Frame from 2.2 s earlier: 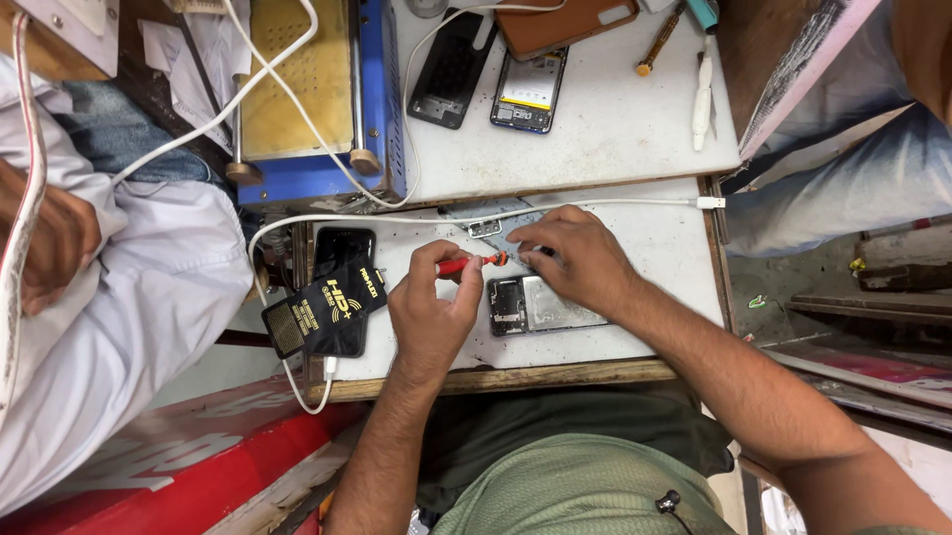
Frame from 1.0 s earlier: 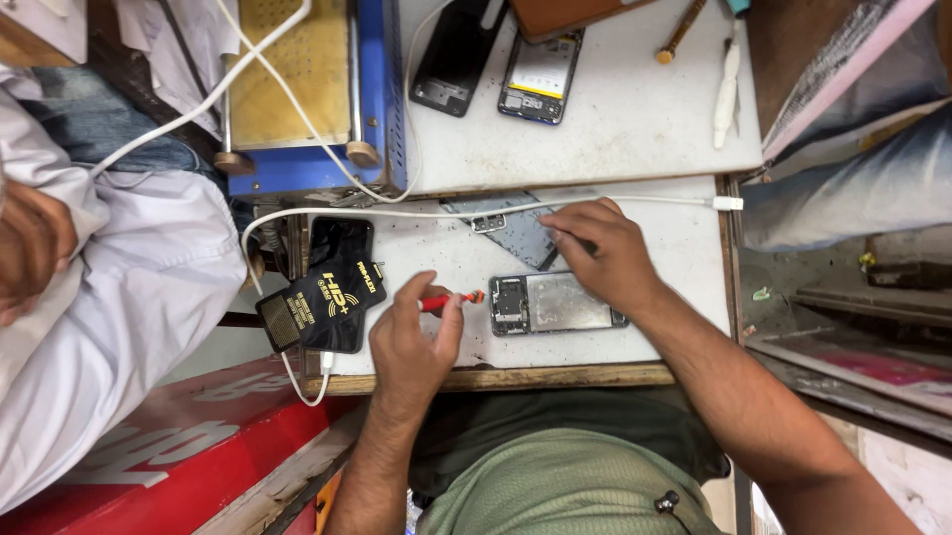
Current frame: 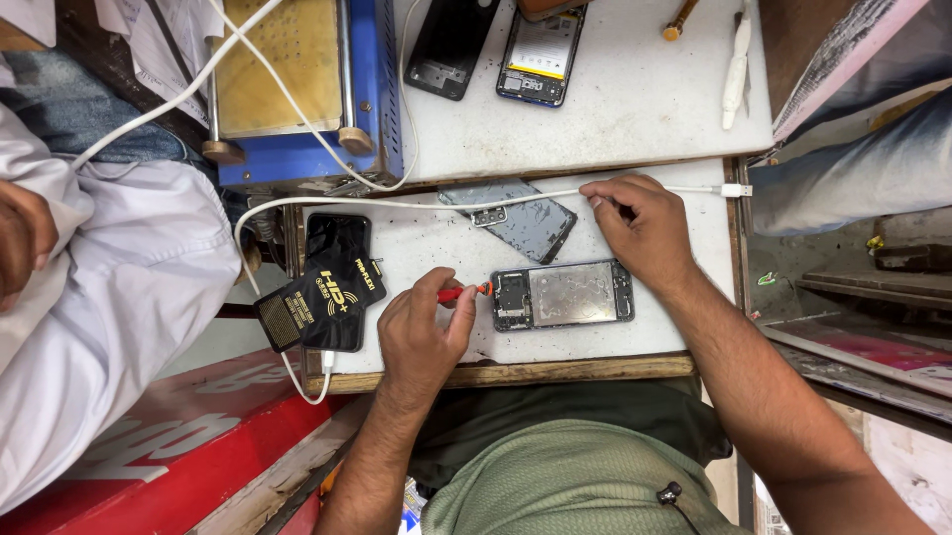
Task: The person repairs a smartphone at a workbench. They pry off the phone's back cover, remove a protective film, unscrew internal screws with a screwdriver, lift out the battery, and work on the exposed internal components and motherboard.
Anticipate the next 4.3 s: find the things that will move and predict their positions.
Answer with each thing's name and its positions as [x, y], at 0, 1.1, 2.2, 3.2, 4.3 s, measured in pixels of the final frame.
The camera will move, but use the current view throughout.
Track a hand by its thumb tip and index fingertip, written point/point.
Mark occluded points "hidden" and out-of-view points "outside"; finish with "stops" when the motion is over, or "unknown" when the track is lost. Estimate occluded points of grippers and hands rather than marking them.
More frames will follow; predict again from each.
red precision screwdriver: [461, 294] [471, 293] [478, 286] [472, 290] hidden
left hand: [471, 291]/[447, 270] [480, 294]/[468, 267] [488, 292]/[477, 258] [484, 295]/[465, 264] [491, 280]/[497, 250]
right hand: [598, 202]/[587, 189] [597, 209]/[588, 197] [590, 211]/[582, 201] [588, 211]/[581, 204] [518, 290]/[516, 274]

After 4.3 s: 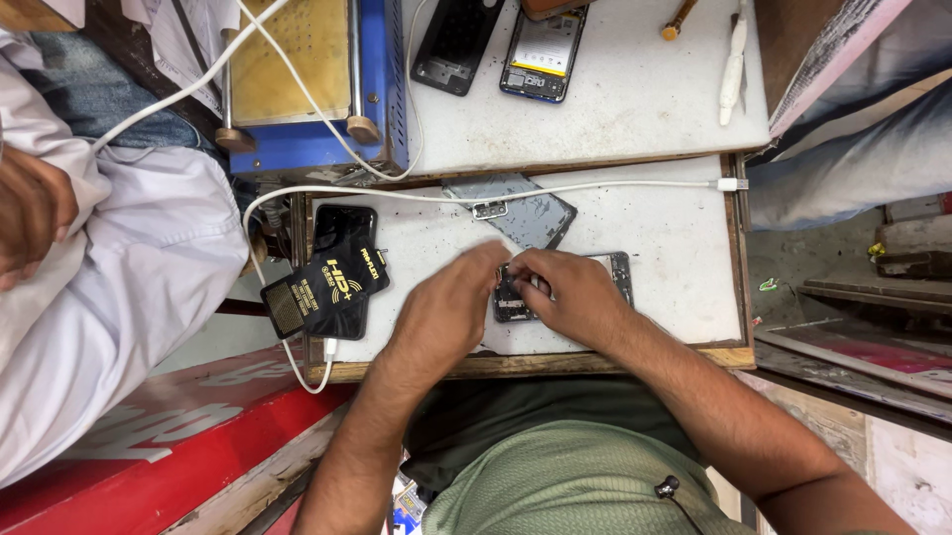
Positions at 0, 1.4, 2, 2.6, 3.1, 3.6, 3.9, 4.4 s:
red precision screwdriver: hidden [480, 271] [462, 287] [473, 320] [480, 322] [490, 319] stops
left hand: [492, 275]/[499, 246] [488, 277]/[479, 252] [472, 285]/[450, 266] [485, 319]/[465, 298] [492, 325]/[477, 305] [500, 333]/[510, 320] [496, 330]/[495, 303] [501, 328]/[493, 307]
right hand: [519, 288]/[518, 272] [515, 291]/[505, 252] [521, 266]/[543, 252] [553, 296]/[551, 285] [552, 294]/[549, 283] [549, 293]/[548, 282] [549, 292]/[547, 282] [547, 309]/[543, 297]

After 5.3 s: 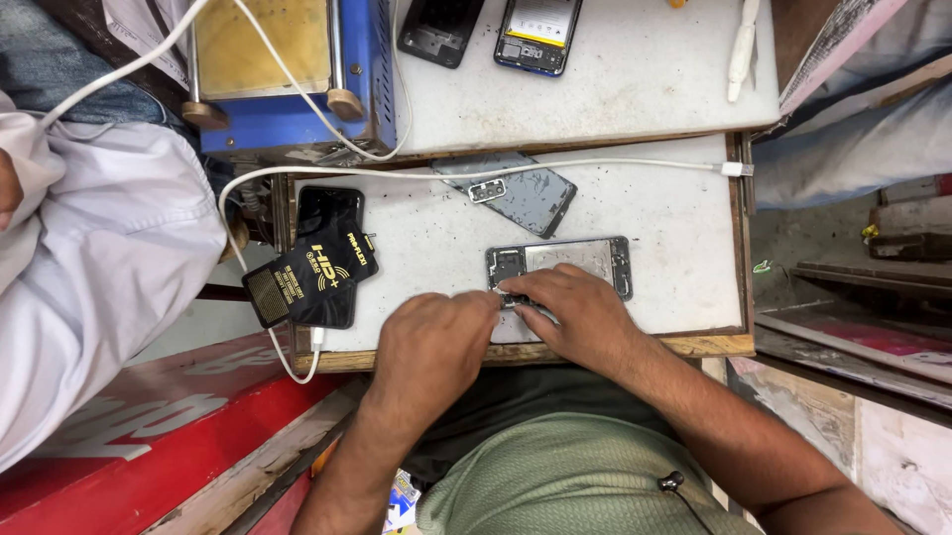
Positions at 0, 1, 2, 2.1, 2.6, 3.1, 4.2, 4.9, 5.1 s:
red precision screwdriver: hidden [492, 306] [514, 296] [516, 295] [520, 294] [513, 297] [541, 263] [562, 252] [574, 254]
left hand: [486, 318]/[491, 300] [503, 306]/[484, 287] [520, 317]/[527, 296] [521, 311]/[513, 285] [525, 309]/[514, 289] [526, 301]/[507, 278] [548, 266]/[535, 237] [570, 255]/[563, 226] [563, 264]/[574, 235]
right hand: [517, 314]/[507, 284] [558, 217]/[543, 194] [576, 276]/[557, 236] [600, 262]/[563, 237] [557, 308]/[545, 287] [549, 306]/[538, 283] [649, 259]/[632, 217] [590, 329]/[592, 251] [584, 331]/[586, 252]

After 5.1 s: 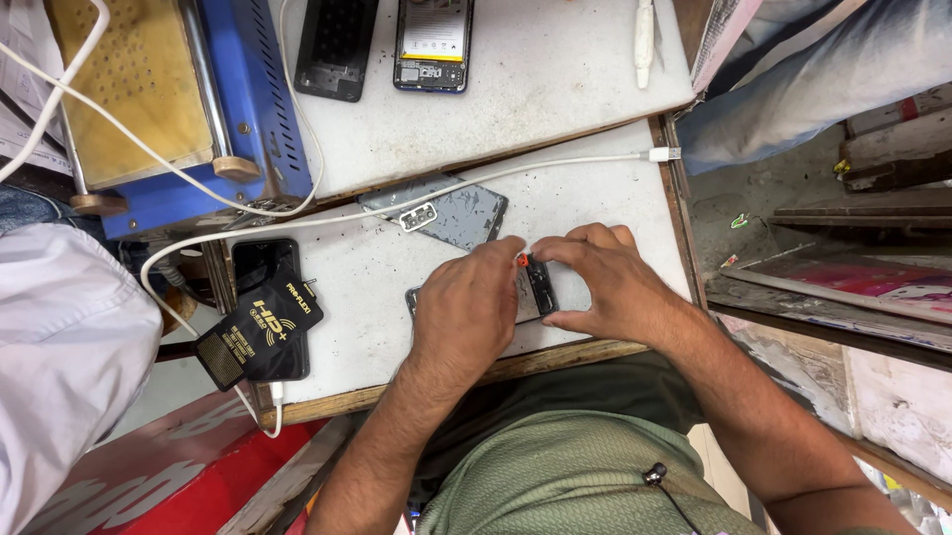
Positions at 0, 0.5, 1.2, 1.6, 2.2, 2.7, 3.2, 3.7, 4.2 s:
left hand: [512, 272]/[515, 242] [518, 266]/[506, 237] [536, 251]/[542, 231] [535, 256]/[549, 236] [537, 251]/[542, 235] [534, 241]/[536, 225] [546, 244]/[533, 229] [532, 252]/[542, 229] [534, 259]/[538, 242]
right hand: [551, 329]/[537, 252] [546, 333]/[541, 269] [555, 313]/[556, 248] [558, 298]/[561, 243] [557, 296]/[559, 244] [556, 291]/[561, 239] [556, 281]/[564, 237] [550, 266]/[561, 237] [546, 267]/[558, 243]

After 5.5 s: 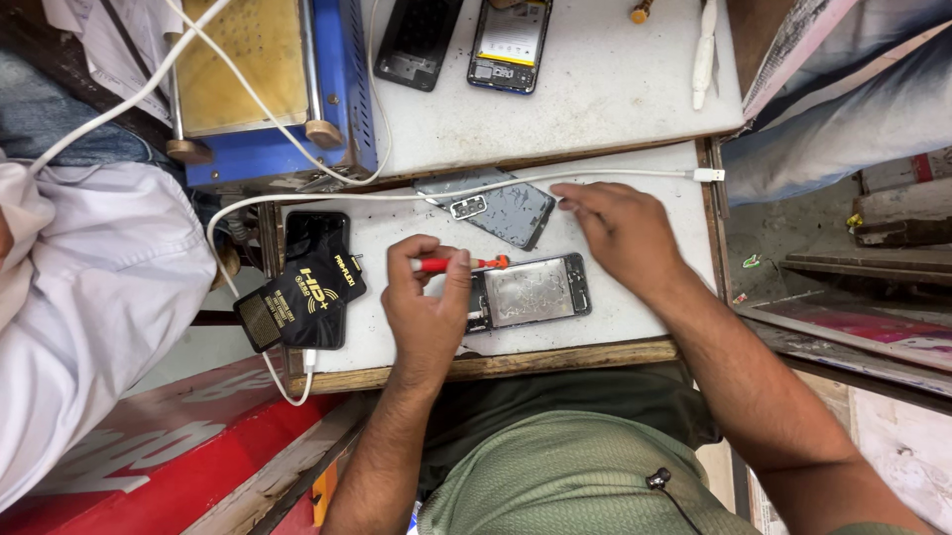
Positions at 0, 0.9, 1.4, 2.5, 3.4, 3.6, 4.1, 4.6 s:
red precision screwdriver: [461, 265] [550, 257] hidden hidden hidden hidden [533, 247] [495, 267]
left hand: [463, 256]/[437, 243] [562, 257]/[554, 230] [582, 268]/[612, 239] [587, 251]/[596, 223] [586, 264]/[604, 236] [579, 257]/[604, 233] [543, 246]/[521, 223] [501, 264]/[479, 241]
right hand: [572, 211]/[556, 193] [600, 254]/[584, 242] [604, 253]/[598, 209] [601, 241]/[601, 199] [594, 257]/[598, 208] [595, 256]/[594, 207] [568, 269]/[566, 244] [557, 225]/[538, 208]

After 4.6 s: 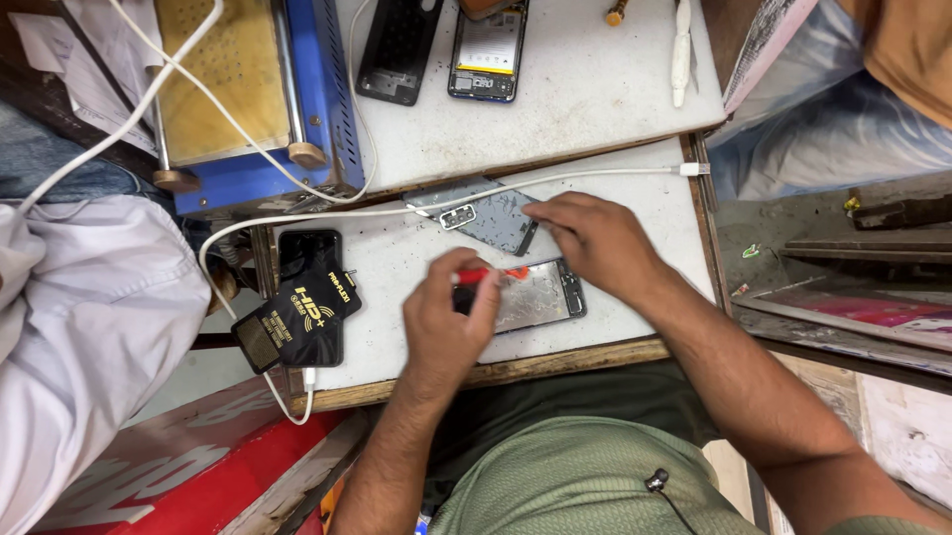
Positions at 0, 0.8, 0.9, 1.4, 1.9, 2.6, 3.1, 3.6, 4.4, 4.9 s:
red precision screwdriver: [488, 275] [545, 277] [548, 275] hidden hidden hidden hidden hidden hidden [525, 263]
left hand: [494, 272]/[470, 250] [561, 276]/[541, 252] [563, 275]/[544, 249] [577, 298]/[617, 269] [572, 288]/[585, 275] [578, 289]/[600, 260] [588, 286]/[594, 253] [587, 286]/[591, 263] [584, 284]/[586, 264] [539, 262]/[516, 238]
right hand: [549, 230]/[529, 213] [586, 248]/[565, 237] [587, 249]/[567, 238] [591, 255]/[570, 239] [637, 233]/[623, 222] [595, 288]/[589, 225] [599, 291]/[595, 228] [596, 290]/[596, 227] [583, 296]/[583, 240] [577, 290]/[575, 267]

